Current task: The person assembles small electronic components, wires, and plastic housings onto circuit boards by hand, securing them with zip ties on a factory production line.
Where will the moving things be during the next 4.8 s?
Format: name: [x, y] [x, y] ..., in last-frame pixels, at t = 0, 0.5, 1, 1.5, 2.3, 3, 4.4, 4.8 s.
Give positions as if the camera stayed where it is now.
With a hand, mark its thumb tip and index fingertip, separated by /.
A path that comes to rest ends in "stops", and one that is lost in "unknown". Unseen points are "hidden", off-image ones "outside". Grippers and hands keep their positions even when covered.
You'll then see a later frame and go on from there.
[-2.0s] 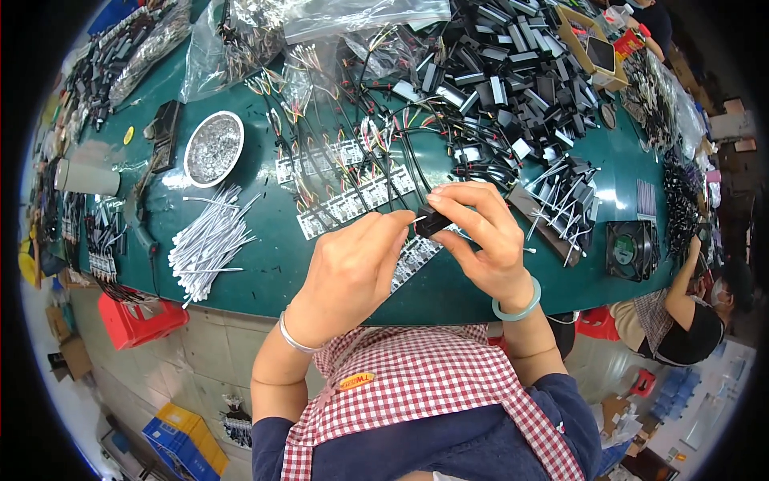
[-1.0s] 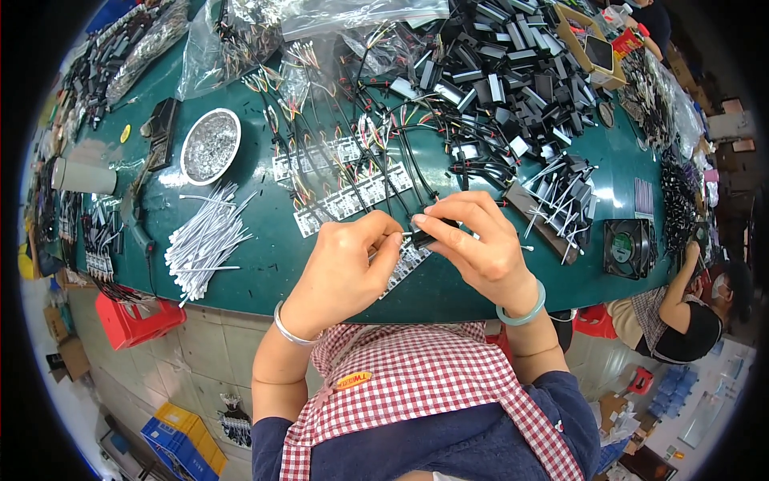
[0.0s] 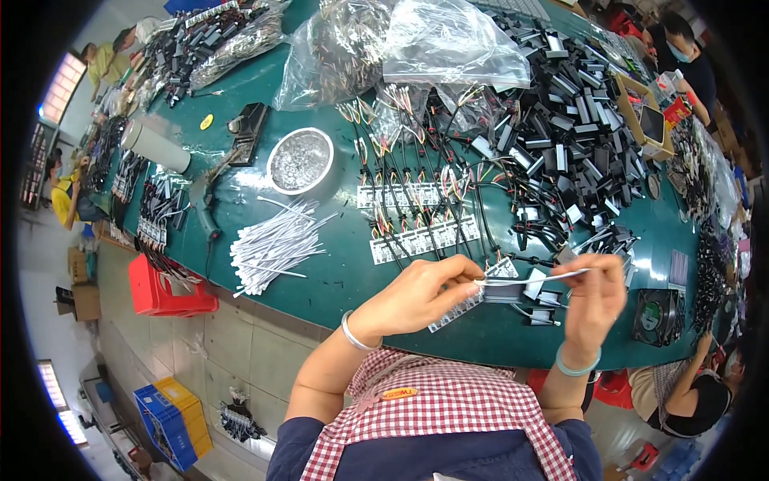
black plastic housing: [502, 291] [629, 253] hidden hidden hidden hidden hidden hidden
short white wire: [531, 280] [607, 258] hidden hidden hidden hidden hidden hidden
black plastic housing: hidden hidden hidden [613, 221] [522, 256] [512, 259] [513, 274] [508, 253]
short white wire: hidden hidden [283, 209] [204, 205] [491, 250] [497, 269] [491, 271] [552, 266]
left hand: [471, 288]/[471, 274] [311, 246]/[317, 236] [279, 222]/[278, 220] [206, 203]/[204, 195] [483, 256]/[486, 250] [499, 273]/[499, 269] [496, 281]/[493, 273] [494, 272]/[487, 264]
right hand: [601, 267]/[597, 267] [611, 274]/[612, 267] [600, 238]/[607, 232] [604, 228]/[613, 206] [506, 272]/[511, 237] [524, 243]/[514, 234] [507, 274]/[522, 261] [504, 270]/[510, 261]

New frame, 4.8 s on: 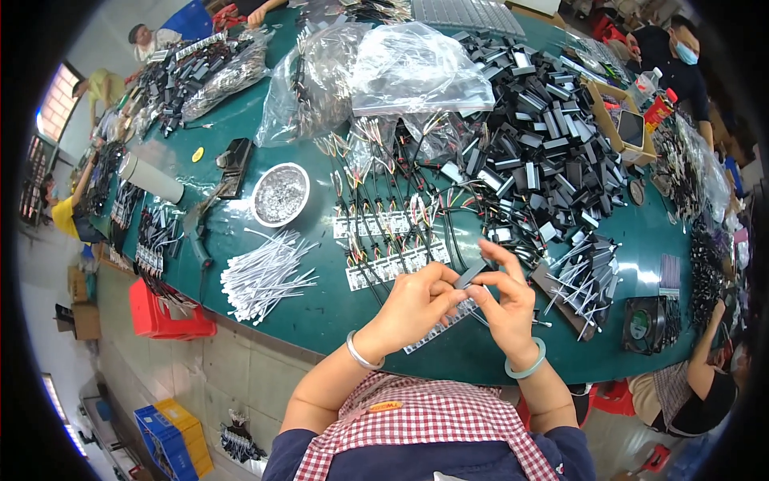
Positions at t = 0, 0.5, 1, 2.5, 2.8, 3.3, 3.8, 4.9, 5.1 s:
black plastic housing: [473, 274] [544, 284] hidden hidden hidden hidden hidden hidden hidden
short white wire: [517, 284] [590, 270] [555, 284] hidden hidden hidden hidden hidden hidden
black plastic housing: hidden hidden hidden [470, 246] [451, 258] [461, 260] [460, 266] [631, 253] [587, 265]
short white wire: hidden hidden [303, 279] [310, 238] [425, 253] [438, 268] [433, 268] [645, 269] [573, 281]
left hand: [461, 293]/[455, 285] [416, 294]/[413, 275] [296, 281]/[295, 279] [293, 227]/[291, 220] [409, 265]/[411, 257] [434, 271]/[436, 266] [440, 277]/[436, 258] [367, 260]/[364, 249] [292, 244]/[292, 240]
right hand: [470, 291]/[475, 282] [621, 271]/[616, 268] [564, 287]/[572, 287] [474, 265]/[481, 244] [455, 273]/[456, 236] [477, 241]/[469, 242] [463, 263]/[477, 247] [643, 278]/[646, 274] [593, 280]/[595, 275]

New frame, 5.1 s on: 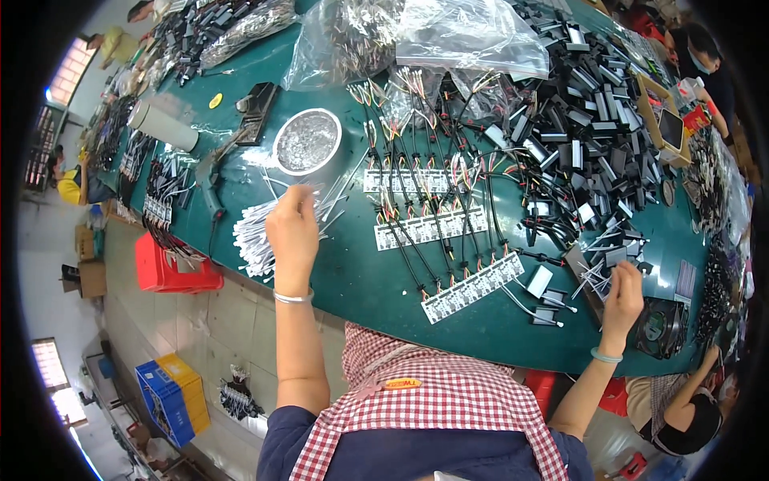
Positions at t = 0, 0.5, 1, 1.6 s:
black plastic housing: hidden hidden [578, 213] [559, 251]
short white wire: hidden [350, 165] [336, 163] [509, 252]
left hand: [315, 196]/[314, 191] [344, 166]/[338, 166] [328, 163]/[324, 159] [497, 262]/[507, 248]
right hand: [619, 272]/[622, 268] [610, 237]/[617, 236] [574, 221]/[589, 208] [550, 255]/[563, 243]

